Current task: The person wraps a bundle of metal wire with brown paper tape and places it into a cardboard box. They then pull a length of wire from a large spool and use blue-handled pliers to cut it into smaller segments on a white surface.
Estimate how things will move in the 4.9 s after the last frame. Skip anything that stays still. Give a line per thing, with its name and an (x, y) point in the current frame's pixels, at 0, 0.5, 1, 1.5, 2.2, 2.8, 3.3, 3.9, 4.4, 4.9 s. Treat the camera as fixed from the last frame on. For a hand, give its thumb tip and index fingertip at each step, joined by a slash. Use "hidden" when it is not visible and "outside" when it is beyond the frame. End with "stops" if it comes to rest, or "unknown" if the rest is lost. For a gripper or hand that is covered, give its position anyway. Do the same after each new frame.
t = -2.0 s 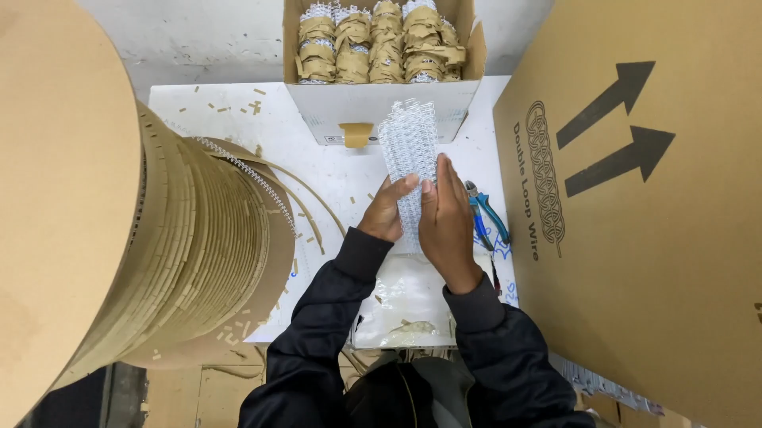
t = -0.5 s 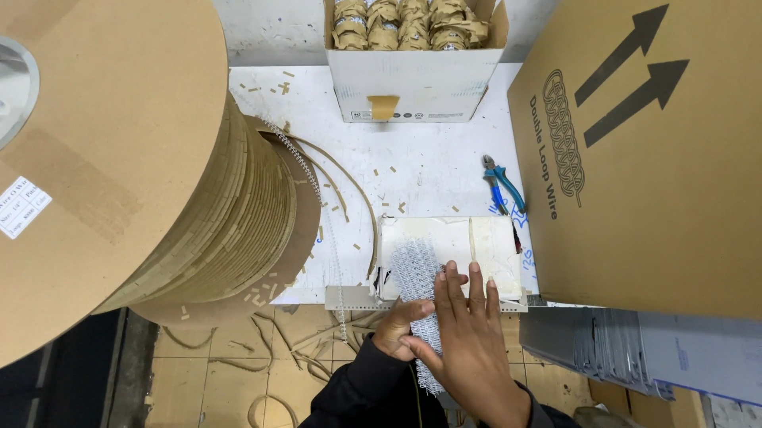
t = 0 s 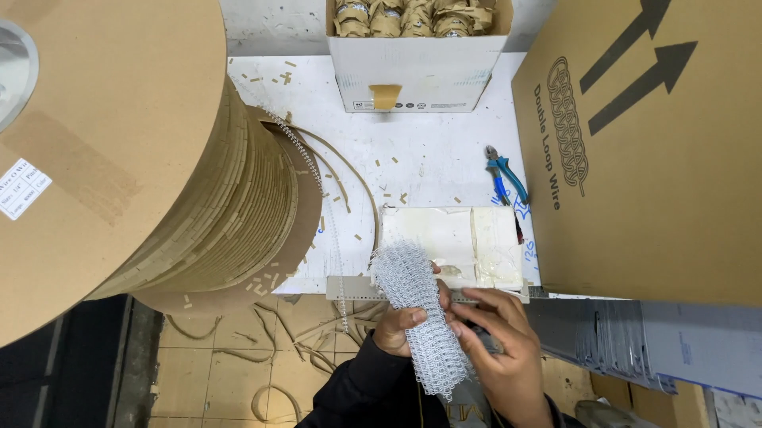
bundle of white wire loops: (421, 319) (419, 322) (419, 322) (413, 329) (410, 340) (442, 367) (420, 390) outside outside outside
left hand: (426, 316)/(452, 292) (437, 339)/(433, 302) (441, 329)/(445, 297) (431, 341)/(427, 318) (437, 369)/(444, 339) (451, 397)/(452, 326) (453, 409)/(420, 345) outside outside outside
right hand: (454, 329)/(451, 305) (447, 335)/(445, 330) (442, 332)/(439, 320) (441, 347)/(444, 334) (443, 366)/(443, 357) (425, 421)/(460, 300) outside/(422, 327) outside (399, 426)/(396, 413) (421, 379)/(420, 373)

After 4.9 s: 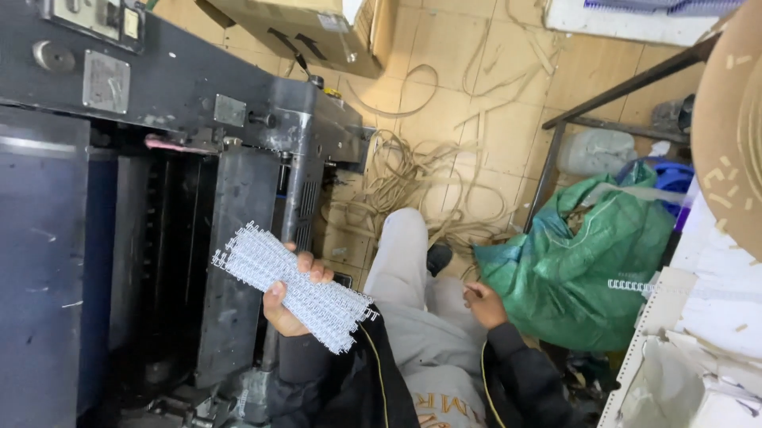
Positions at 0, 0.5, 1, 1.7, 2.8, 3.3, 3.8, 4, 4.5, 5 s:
bundle of white wire loops: (296, 289) (309, 283) (358, 257) (401, 263) (477, 104) (515, 200) (562, 247) (576, 238) (557, 333) (515, 384)
brown paper tape strip: hidden hidden (474, 227) (559, 171) (611, 289) (632, 298) (574, 291) (577, 333) (565, 342) (537, 407)
left hand: (280, 287)/(287, 246) (298, 280)/(308, 246) (356, 255)/(367, 227) (395, 260)/(412, 235) (465, 80)/(520, 60) (512, 218)/(535, 234) (574, 275)/(595, 253) (571, 274)/(606, 273) (559, 380)/(589, 346) (518, 425)/(537, 395)
right hand: (463, 290)/(463, 286) (474, 275)/(474, 276) (452, 236)/(452, 236) (562, 164)/(564, 160) outside (629, 310)/(594, 315) (564, 299)/(546, 300) (562, 358)/(563, 379) (533, 344)/(527, 351) (558, 327)/(578, 358)

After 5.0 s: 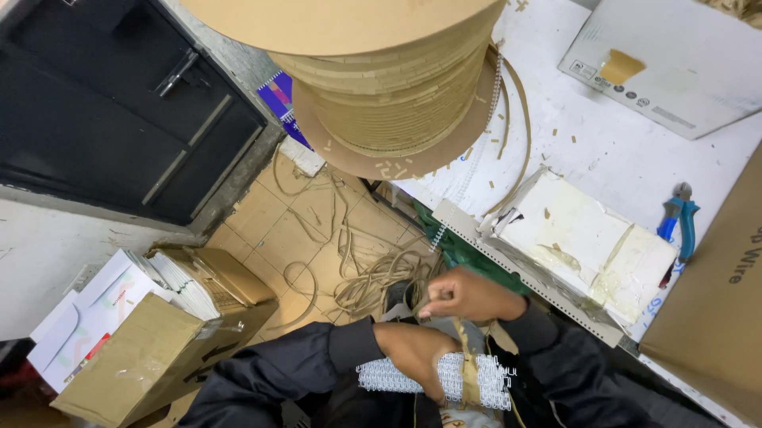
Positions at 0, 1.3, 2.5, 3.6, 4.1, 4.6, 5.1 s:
bundle of white wire loops: (435, 378) (400, 253) (408, 245) (399, 246) (352, 263) (356, 283) (376, 271)
brown paper tape strip: (469, 366) (449, 261) (414, 249) (405, 243) (357, 261) (365, 285) (385, 281)
brown paper tape strip: (527, 131) (527, 131) (527, 131) (527, 131) (523, 124) (490, 137) (452, 193)
left hand: (446, 401)/(469, 357) (415, 257)/(411, 233) (384, 235)/(410, 233) (400, 257)/(394, 282) (336, 262)/(349, 246) (354, 283)/(363, 289) (396, 279)/(395, 261)
right hand: (423, 315)/(452, 311) (479, 267)/(486, 303) (414, 290)/(412, 313) (402, 281)/(403, 303) (499, 196)/(490, 190) (465, 185)/(471, 184) (399, 264)/(404, 276)

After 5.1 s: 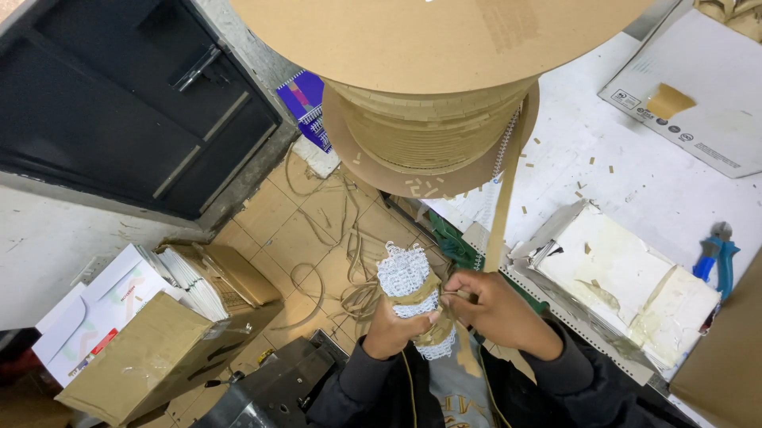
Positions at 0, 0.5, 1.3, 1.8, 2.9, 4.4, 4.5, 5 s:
bundle of white wire loops: (417, 301) (416, 309) (402, 279) (422, 313) (432, 319) (413, 300) (414, 303) (421, 304)
brown paper tape strip: (426, 311) (426, 319) (417, 277) hidden hidden hidden hidden hidden
brown paper tape strip: (500, 226) (504, 232) (489, 273) (502, 270) (472, 259) (476, 313) (482, 309) (457, 300)
left hand: (439, 311)/(436, 291) (436, 325)/(422, 293) (418, 299)/(393, 321) (404, 305)/(417, 291) (435, 312)/(438, 293) (440, 320)/(432, 261) (437, 326)/(436, 268) (450, 321)/(446, 262)
right hand: (442, 296)/(446, 308) (443, 296)/(446, 310) (415, 359)/(419, 383) (459, 307)/(440, 300) (459, 291)/(456, 309) (474, 304)/(491, 327) (480, 332)/(504, 341) (468, 312)/(479, 337)

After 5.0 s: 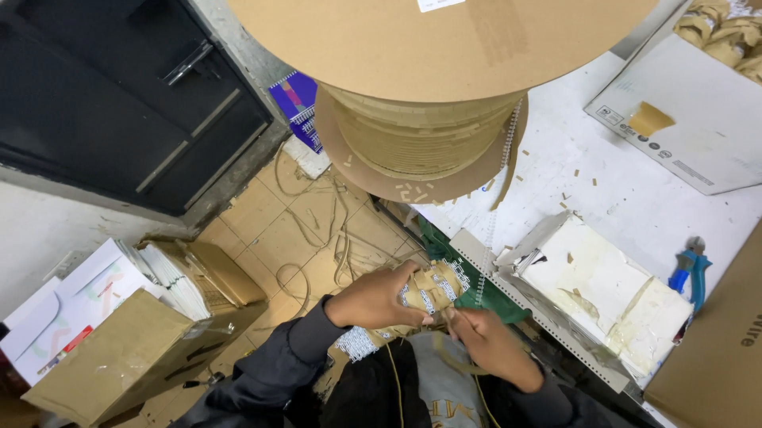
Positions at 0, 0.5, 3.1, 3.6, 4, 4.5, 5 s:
bundle of white wire loops: (405, 307) (417, 313) (421, 284) (429, 304) (431, 309) (414, 254) (419, 263)
brown paper tape strip: (510, 175) (510, 175) hidden (573, 255) (573, 253) (472, 231) (490, 217)
left hand: (433, 324)/(431, 265) (446, 335)/(444, 278) (412, 280)/(416, 262) (433, 305)/(416, 269) (429, 306)/(432, 282) (411, 265)/(404, 252) (406, 262)/(418, 245)
right hand: (451, 315)/(461, 340) (445, 290)/(460, 318) unknown

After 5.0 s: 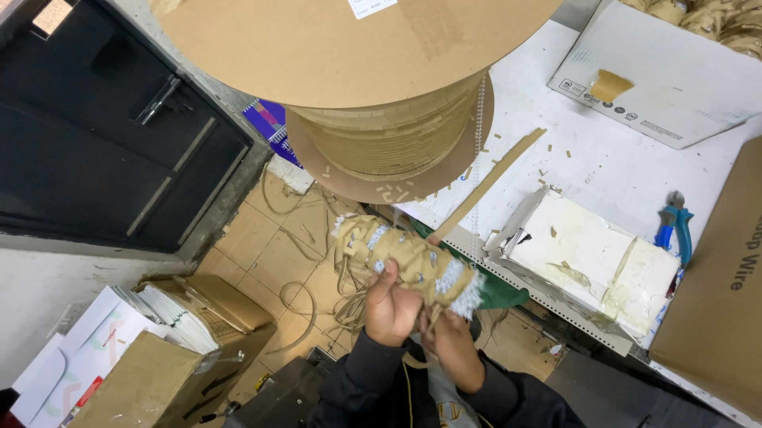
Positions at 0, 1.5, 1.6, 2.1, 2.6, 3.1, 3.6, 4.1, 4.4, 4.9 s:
bundle of white wire loops: (407, 264) (415, 280) (418, 301) (426, 315) (440, 298) (462, 259) (461, 258) (567, 228) outside outside
brown paper tape strip: (464, 208) (461, 346) (486, 311) (449, 302) (452, 299) hidden hidden hidden hidden hidden
left hand: (394, 265)/(404, 247) (418, 289)/(410, 253) (412, 301)/(426, 269) (457, 325)/(434, 276) (426, 292)/(443, 264) (455, 271)/(448, 286) (460, 269)/(451, 271) (506, 263)/(506, 214) (505, 228)/(500, 203) (517, 216)/(516, 207)
right hand: (432, 324)/(434, 334) (454, 329)/(466, 338) (476, 302)/(485, 309) (435, 304)/(442, 308) (469, 294)/(459, 298) (473, 281)/(471, 301) (479, 286)/(476, 296) (620, 211)/(580, 193) outside outside

